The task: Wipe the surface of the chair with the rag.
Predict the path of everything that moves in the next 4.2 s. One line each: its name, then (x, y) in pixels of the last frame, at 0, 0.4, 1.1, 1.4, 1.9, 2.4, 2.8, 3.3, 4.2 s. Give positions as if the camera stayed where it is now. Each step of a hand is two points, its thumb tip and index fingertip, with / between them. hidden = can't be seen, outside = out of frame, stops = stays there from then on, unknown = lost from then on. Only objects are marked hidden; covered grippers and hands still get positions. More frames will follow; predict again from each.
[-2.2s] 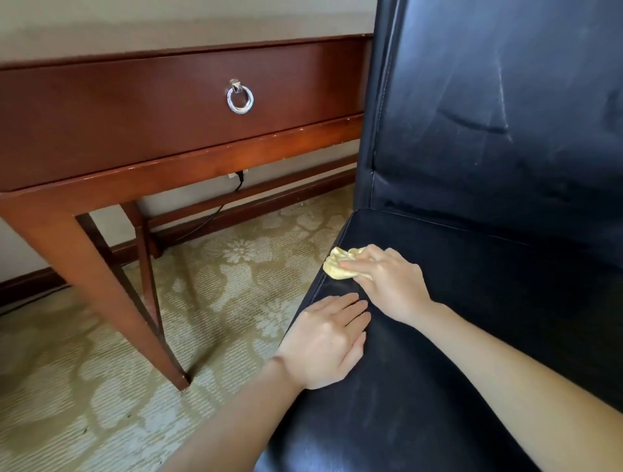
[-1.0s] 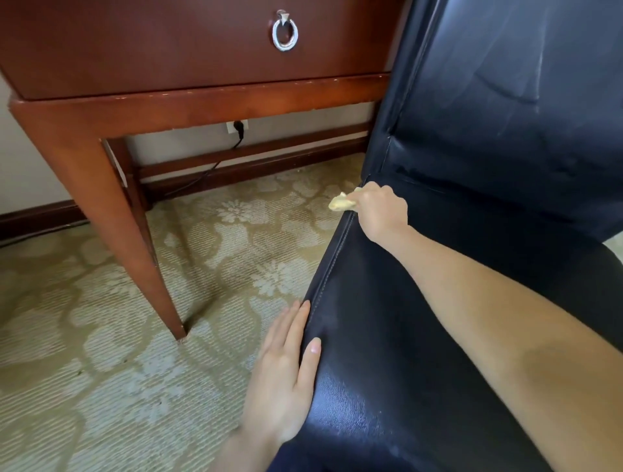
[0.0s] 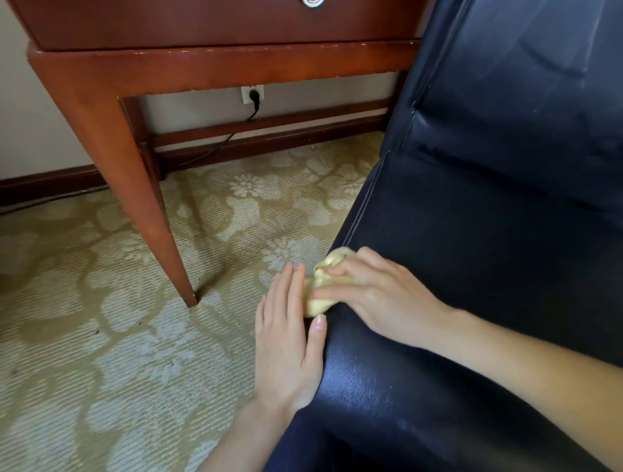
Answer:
yellow rag: (327, 278) (365, 190) (355, 186) (339, 226) (395, 353) (615, 380) (452, 329) outside outside
black leather swivel chair: (492, 204) (489, 181) (477, 184) (500, 208) (537, 240) (556, 242) (570, 242) (574, 257) outside
left hand: (316, 308)/(301, 263) (340, 315)/(337, 266) (328, 303)/(337, 269) (318, 293)/(309, 255) (320, 296)/(303, 258) (430, 363)/(409, 310) (411, 347)/(395, 292) (362, 284)/(354, 246) (560, 447)/(544, 380)
right hand: (343, 293)/(319, 294) (384, 191)/(362, 187) (370, 188)/(354, 185) (355, 239)/(333, 225) (397, 373)/(384, 356) (616, 392)/outside (445, 348)/(444, 335) outside outside

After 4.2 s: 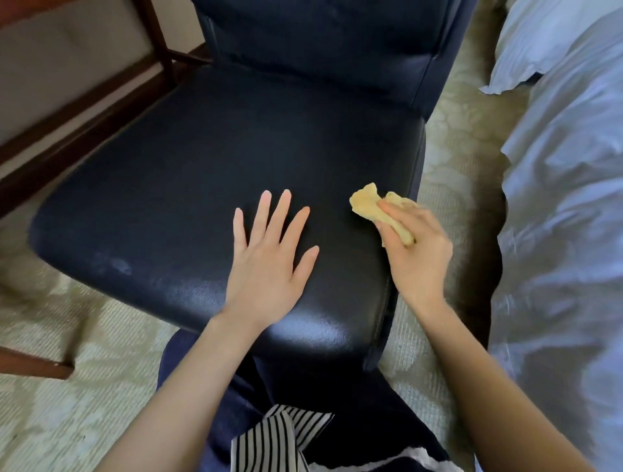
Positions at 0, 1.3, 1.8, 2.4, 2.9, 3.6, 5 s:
yellow rag: (376, 208) (455, 155) (335, 282) (269, 376) (374, 240) (437, 191) (360, 217)
black leather swivel chair: (302, 122) (340, 134) (334, 142) (335, 143) (337, 135) (328, 135) (329, 128)
left hand: (312, 245)/(301, 209) (264, 244)/(270, 208) (262, 244)/(271, 214) (252, 247)/(260, 215) (257, 249)/(261, 209) (273, 244)/(276, 210) (296, 244)/(297, 217)
right hand: (378, 221)/(383, 199) (455, 165)/(461, 155) (329, 304)/(335, 281) (279, 387)/(272, 380) (384, 254)/(379, 237) (434, 201)/(437, 192) (370, 230)/(360, 210)

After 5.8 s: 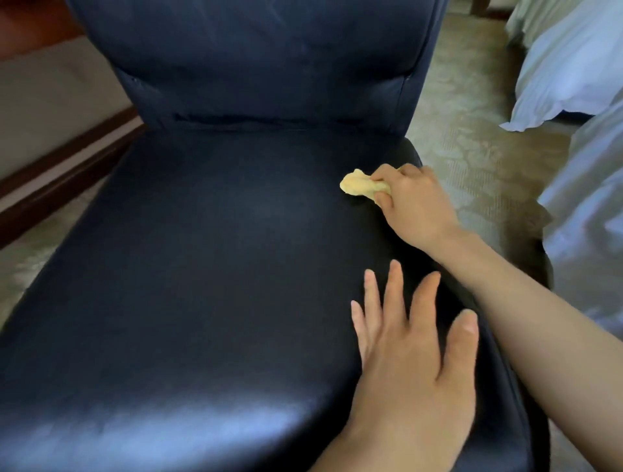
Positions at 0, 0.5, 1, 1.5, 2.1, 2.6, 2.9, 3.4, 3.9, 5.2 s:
yellow rag: (362, 184) (235, 153) (13, 76) hidden hidden hidden hidden hidden hidden hidden
black leather swivel chair: (273, 156) (195, 116) outside outside outside outside outside outside hidden hidden
left hand: (464, 309)/(440, 259) (206, 236)/(214, 218) unknown
right hand: (380, 188)/(375, 169) (252, 166)/(245, 145) outside unknown

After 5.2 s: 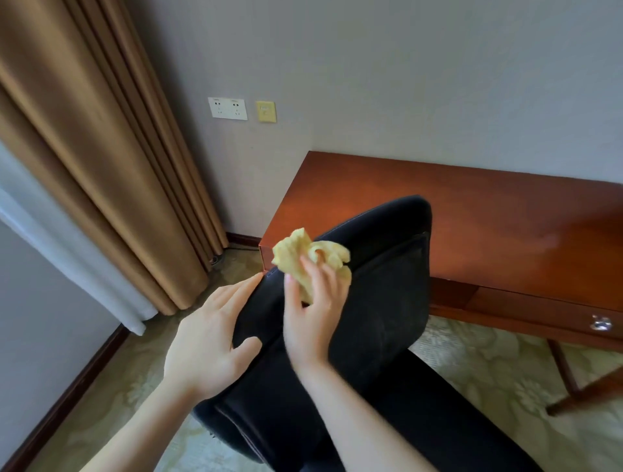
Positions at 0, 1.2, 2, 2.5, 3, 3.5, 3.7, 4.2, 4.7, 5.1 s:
yellow rag: (308, 258) (419, 190) (245, 312) (248, 383) (341, 250) (278, 255) (251, 286) (218, 400) (321, 310) (405, 257)
black leather swivel chair: (365, 365) (360, 374) (327, 405) (317, 456) (332, 427) (322, 438) (303, 459) (318, 435) (342, 422) (349, 406)
left hand: (253, 341)/(269, 271) (251, 340)/(266, 274) (182, 346)/(201, 308) (158, 449)/(178, 359) (177, 425)/(193, 344) (177, 414)/(188, 344) (165, 398)/(180, 351) (162, 390)/(172, 338) (255, 409)/(244, 337) (260, 408)/(258, 335)
right hand: (289, 273)/(299, 253) (417, 199)/(419, 189) (239, 341)/(235, 311) (259, 383)/(237, 386) (340, 275)/(341, 247) (265, 263)/(267, 253) (220, 311)/(224, 289) (220, 425)/(189, 426) (340, 330)/(321, 313) (407, 263)/(411, 244)

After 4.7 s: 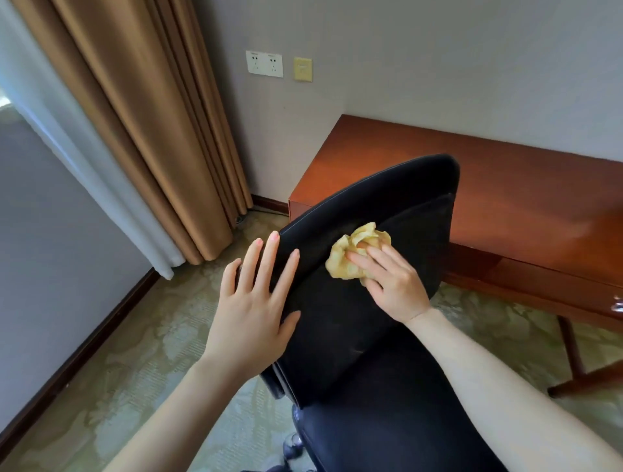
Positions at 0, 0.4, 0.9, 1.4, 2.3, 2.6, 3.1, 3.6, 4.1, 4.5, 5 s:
yellow rag: (352, 249) (437, 213) (419, 208) (312, 299) (385, 239) (432, 213) (336, 264) (305, 288) (291, 298) (352, 258) (364, 253)
black leather swivel chair: (365, 341) (371, 331) (363, 329) (369, 335) (366, 335) (373, 329) (380, 328) (346, 352) (364, 310) (400, 320) (394, 333)
left hand: (291, 318)/(286, 258) (294, 320)/(297, 260) (280, 331)/(298, 259) (290, 325)/(299, 263) (287, 322)/(302, 258) (294, 300)/(317, 242) (292, 299)/(319, 241) (298, 285)/(321, 240) (303, 259)/(323, 238) (334, 267)/(340, 249) (313, 284)/(315, 253)
right hand: (368, 269)/(353, 250) (438, 217)/(444, 201) (403, 214)/(409, 208) (266, 322)/(272, 302) (384, 257)/(379, 237) (420, 222)/(435, 207) (320, 281)/(328, 256) (296, 296)/(292, 296) (298, 274)/(283, 281) (364, 257)/(348, 259) (355, 266)/(352, 252)

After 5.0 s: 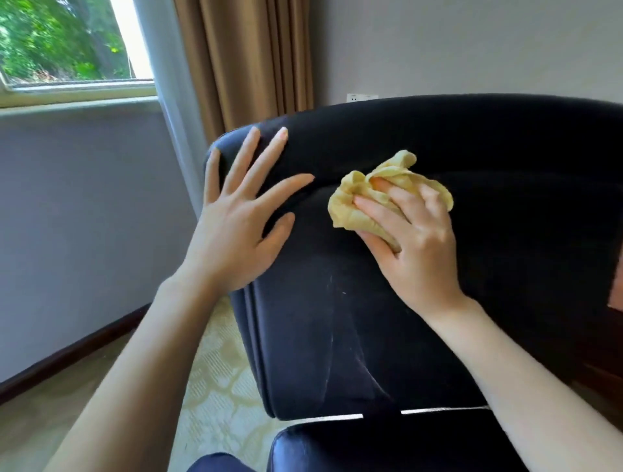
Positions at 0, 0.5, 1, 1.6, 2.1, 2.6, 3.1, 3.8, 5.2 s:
yellow rag: (380, 196) (351, 336) (313, 200) (248, 282) (321, 325) (239, 204) (252, 332) (347, 380) (399, 371)
black leather swivel chair: (409, 350) (419, 315) (396, 342) (377, 315) (389, 309) (359, 365) (359, 365) (383, 360) (403, 341)
left hand: (289, 213)/(306, 176) (279, 316)/(273, 261) (281, 326)/(254, 268) (203, 348)/(191, 304) (234, 352)/(227, 296) (206, 361)/(197, 306) (189, 373)/(176, 318) (269, 361)/(273, 310) (316, 357)/(322, 308)
right hand: (362, 215)/(361, 191) (351, 335)/(334, 337) (314, 212)/(303, 194) (243, 303)/(241, 309) (329, 324)/(307, 325) (230, 229)/(216, 220) (242, 351)/(238, 355) (355, 380)/(341, 385) (398, 374)/(390, 376)

